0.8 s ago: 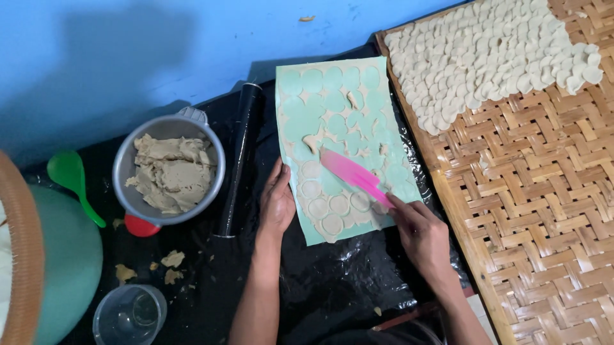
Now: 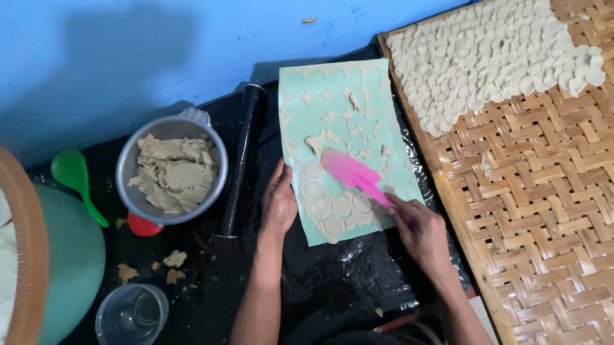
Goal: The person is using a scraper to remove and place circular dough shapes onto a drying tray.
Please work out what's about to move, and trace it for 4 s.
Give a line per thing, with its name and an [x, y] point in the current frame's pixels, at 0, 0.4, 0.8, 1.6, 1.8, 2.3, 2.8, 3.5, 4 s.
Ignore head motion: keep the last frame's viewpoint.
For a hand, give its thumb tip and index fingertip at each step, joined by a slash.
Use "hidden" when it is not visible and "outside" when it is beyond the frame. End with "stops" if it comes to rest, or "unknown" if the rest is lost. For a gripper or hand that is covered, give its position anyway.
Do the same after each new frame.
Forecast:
pink plastic scraper: [358, 176] [353, 185] [379, 173] [485, 143] [478, 142] [355, 188] [361, 188] [346, 196] [398, 163]
round dough piece: [313, 172] [314, 170] [341, 157] [458, 121] [445, 124] hidden hidden hidden hidden
round dough piece: [313, 191] [313, 191] [313, 191] [313, 191] [313, 191] [313, 191] [313, 191] [309, 190] [363, 142]
right hand: [391, 212]/[388, 194] [389, 216]/[384, 201] [417, 215]/[410, 202] [496, 189]/[498, 177] [490, 194]/[494, 179] [396, 223]/[392, 204] [404, 220]/[400, 202] [389, 224]/[381, 211] [432, 208]/[423, 194]

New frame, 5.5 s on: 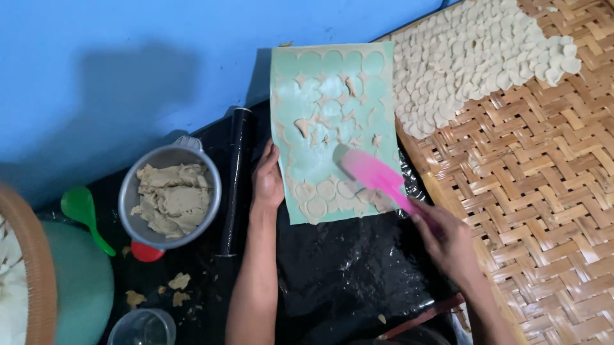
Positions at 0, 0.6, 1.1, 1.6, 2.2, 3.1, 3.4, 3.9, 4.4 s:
pink plastic scraper: [379, 178] [369, 191] [365, 194] [359, 197] [464, 145] [493, 137] [381, 182] stops
green plastic sheet: [335, 132] [336, 131] [336, 130] [337, 132] [334, 139] [331, 136] [322, 126] stops
round dough piece: [326, 189] [329, 190] [328, 189] [326, 189] [435, 117] hidden hidden hidden hidden
right hand: [416, 218]/[412, 199] [406, 224]/[404, 205] [402, 223]/[401, 206] [398, 229]/[393, 219] [484, 193]/[485, 181] [500, 185]/[510, 166] [419, 218]/[416, 201] [419, 219]/[420, 202] [415, 214]/[417, 201]

